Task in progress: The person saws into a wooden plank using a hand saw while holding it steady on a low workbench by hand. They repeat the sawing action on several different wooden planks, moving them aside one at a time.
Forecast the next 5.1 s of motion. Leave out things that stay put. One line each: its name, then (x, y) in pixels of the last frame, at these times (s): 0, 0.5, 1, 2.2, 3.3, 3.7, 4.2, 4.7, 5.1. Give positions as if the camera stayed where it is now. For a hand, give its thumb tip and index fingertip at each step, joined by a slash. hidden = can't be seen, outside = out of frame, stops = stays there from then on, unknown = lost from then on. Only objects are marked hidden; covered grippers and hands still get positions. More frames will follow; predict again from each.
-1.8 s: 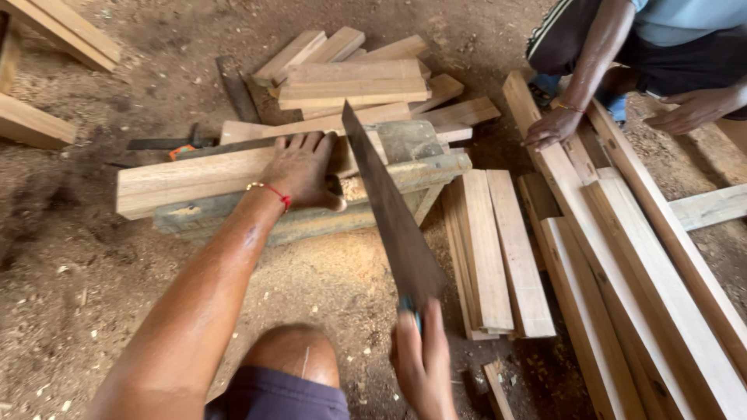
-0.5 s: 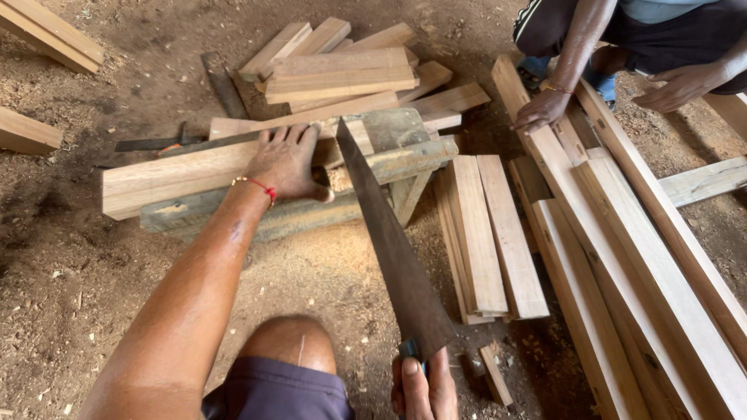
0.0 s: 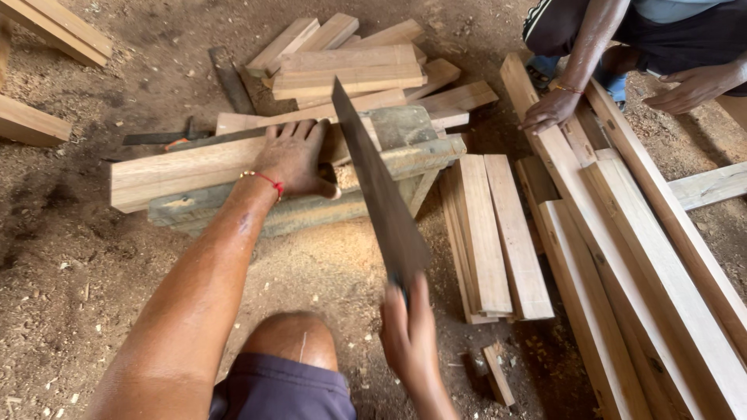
hand saw with blue handle: (384, 201) (369, 156) (409, 274) (383, 192) (416, 283) (371, 159) (376, 168) (405, 259) (398, 230)
right hand: (394, 294)/(400, 278) (377, 229)/(382, 217) (417, 373)/(420, 349) (388, 283)/(385, 277) (424, 374)/(438, 346) (377, 236)/(391, 221) (383, 252)/(389, 237) (412, 349)/(415, 335) (411, 319)/(412, 307)

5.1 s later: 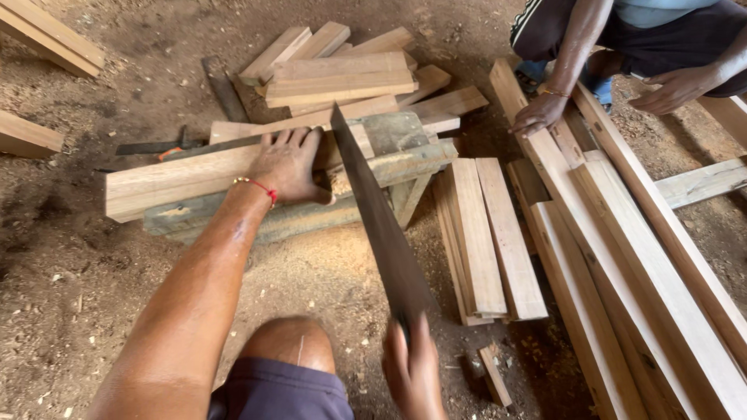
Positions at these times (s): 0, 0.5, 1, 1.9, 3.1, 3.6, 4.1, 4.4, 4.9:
hand saw with blue handle: (388, 237) (359, 167) (375, 201) (361, 174) (385, 239) (398, 279) (361, 172) (398, 273) (373, 215)
right hand: (402, 324)/(403, 313) (369, 247)/(375, 236) (384, 286)/(387, 278) (375, 255)/(376, 251) (398, 328)/(393, 328) (406, 373)/(406, 351) (373, 254)/(380, 245) (410, 359)/(416, 347) (383, 291)/(389, 281)

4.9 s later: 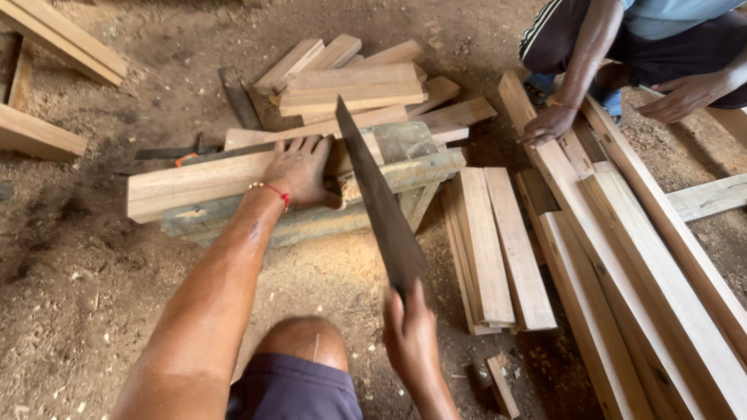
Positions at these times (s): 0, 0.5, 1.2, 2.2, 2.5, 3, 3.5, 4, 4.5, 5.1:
hand saw with blue handle: (385, 216) (378, 178) (388, 211) (441, 297) (437, 293) (435, 297) (454, 286) (409, 270) (376, 182) (375, 183)
left hand: (342, 212)/(326, 134) (343, 210)/(326, 132) (346, 211)/(327, 133) (355, 159)/(330, 119) (354, 164)/(333, 140) (343, 162)/(338, 148) (342, 149)/(324, 132) (349, 206)/(325, 127) (345, 208)/(327, 131) (343, 205)/(322, 126)
right hand: (394, 291)/(399, 282) (390, 264)/(390, 260) (398, 293)/(393, 294) (436, 373)/(429, 355) (433, 369)/(427, 350) (429, 366)/(423, 350) (449, 373)/(452, 353) (420, 360)/(413, 348) (390, 260)/(391, 255) (387, 262)/(389, 260)

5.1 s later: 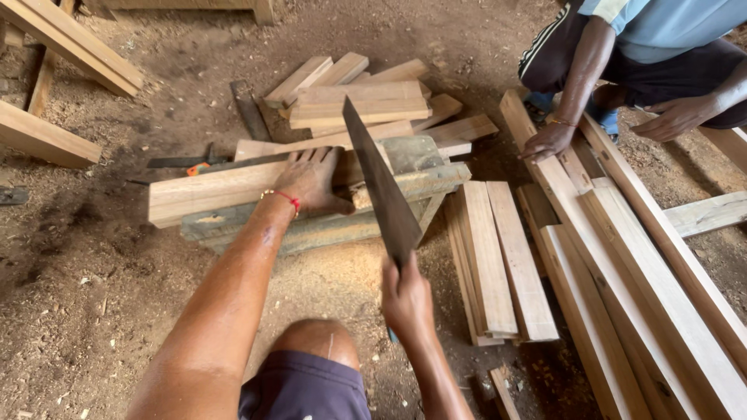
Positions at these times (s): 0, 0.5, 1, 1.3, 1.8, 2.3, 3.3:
hand saw with blue handle: (385, 196) (412, 272) (412, 279) (389, 206) (417, 289) (467, 280) (449, 275)
left hand: (353, 217)/(334, 141) (355, 218)/(334, 144) (352, 220)/(335, 146) (350, 215)/(334, 144) (358, 215)/(337, 140) (350, 178)/(333, 145) (338, 194)/(342, 162)
right hand: (396, 274)/(397, 272) (425, 350)/(423, 344) (418, 358)/(410, 363) (399, 285)/(394, 287) (427, 382)/(424, 371) (476, 362)/(462, 376) (464, 354)/(454, 347)

